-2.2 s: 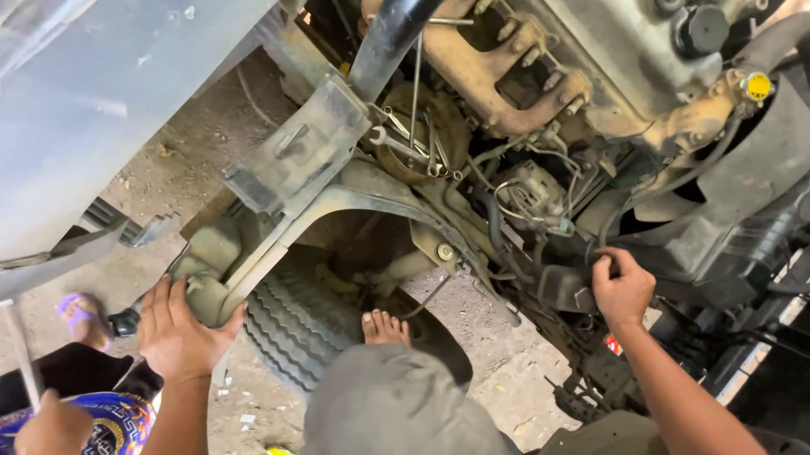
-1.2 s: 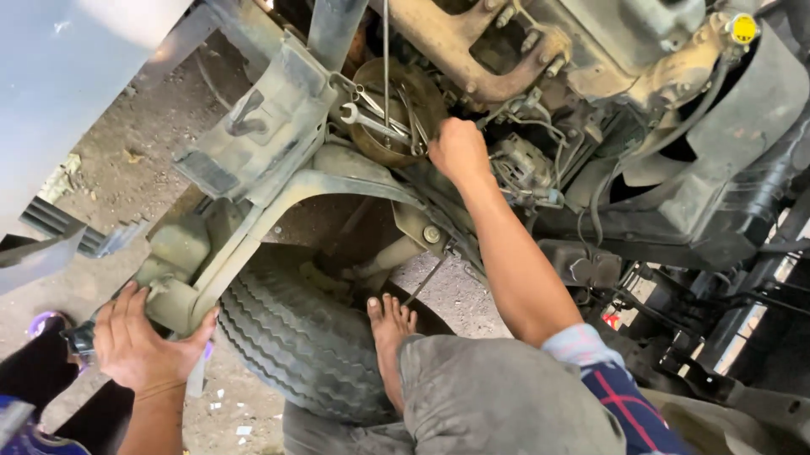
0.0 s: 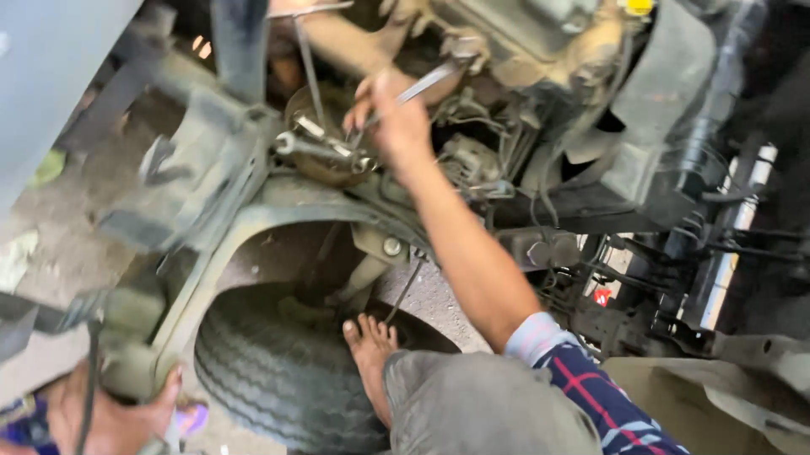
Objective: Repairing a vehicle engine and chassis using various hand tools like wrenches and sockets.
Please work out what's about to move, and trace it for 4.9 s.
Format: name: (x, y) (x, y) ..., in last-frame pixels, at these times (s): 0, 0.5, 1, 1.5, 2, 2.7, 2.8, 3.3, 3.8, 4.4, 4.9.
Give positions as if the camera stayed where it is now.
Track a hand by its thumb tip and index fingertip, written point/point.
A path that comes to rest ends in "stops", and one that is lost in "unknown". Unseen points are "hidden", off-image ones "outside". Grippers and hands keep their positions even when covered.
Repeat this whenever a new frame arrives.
double-ended ring wrench: (408, 94) (497, 102) (491, 109) (530, 103) (537, 98) (543, 91) (540, 92) (535, 97) (561, 75) (523, 112) (532, 107)
T-handle socket wrench with taped joint: hidden (198, 341) (198, 341) (198, 341) (198, 341) (198, 341) (276, 345) (342, 303) (373, 300) (338, 308) (344, 320)
long chrome breaker bar: hidden (199, 409) (199, 409) (199, 409) outside (312, 439) (321, 440) (309, 431) (251, 425) (199, 434) (198, 451)
left hand: (179, 362)/(102, 348) (85, 359)/(129, 364) (97, 330)/(133, 339) (113, 319)/(127, 345) (242, 385)/(268, 372) (322, 399)/(354, 404) (341, 396)/(369, 406) (374, 380)/(395, 391) (395, 386)/(407, 406) (382, 394)/(396, 414) (384, 406)/(396, 429)
right hand: (395, 75)/(393, 85) (507, 87)/(460, 95) (511, 97)/(490, 81) (543, 99)/(536, 86) (554, 96)/(549, 87) (566, 95)/(560, 86) (567, 100)/(556, 91) (564, 94)/(548, 97) (542, 73)/(540, 59) (498, 98)/(503, 87) (501, 95)/(504, 88)

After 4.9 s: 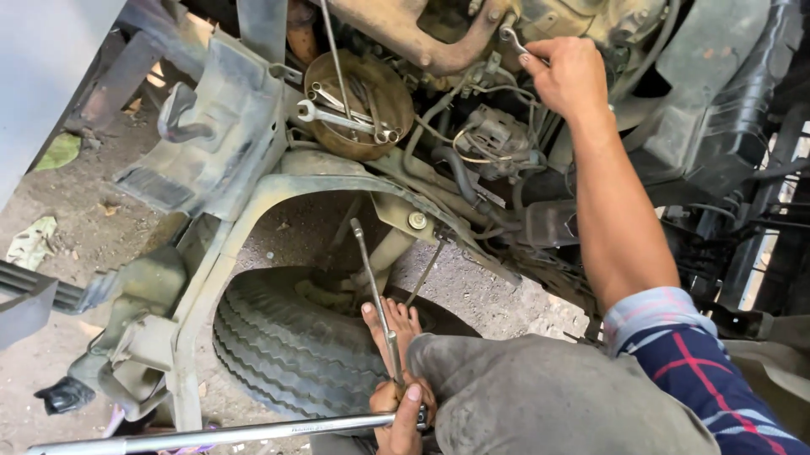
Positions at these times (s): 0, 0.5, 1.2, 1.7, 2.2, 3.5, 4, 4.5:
double-ended ring wrench: (554, 70) (536, 73) (369, 110) (387, 107) hidden hidden hidden hidden
T-handle socket wrench with taped joint: (375, 293) (365, 310) (376, 306) (406, 221) (436, 197) outside hidden hidden
long chrome breaker bar: (228, 436) (221, 454) outside (182, 318) (225, 282) (348, 392) (260, 313) (252, 353)
left hand: (419, 384)/(431, 408) (409, 395)/(424, 415) (411, 413)/(399, 419) (452, 335)/(438, 343) (417, 348)/(432, 312) outside (194, 426)/(172, 450) outside
right hand: (522, 56)/(525, 50) (512, 62)/(515, 55) (388, 108)/(378, 97) (397, 204)/(377, 211) (417, 219)/(420, 207) outside/(620, 434) unknown

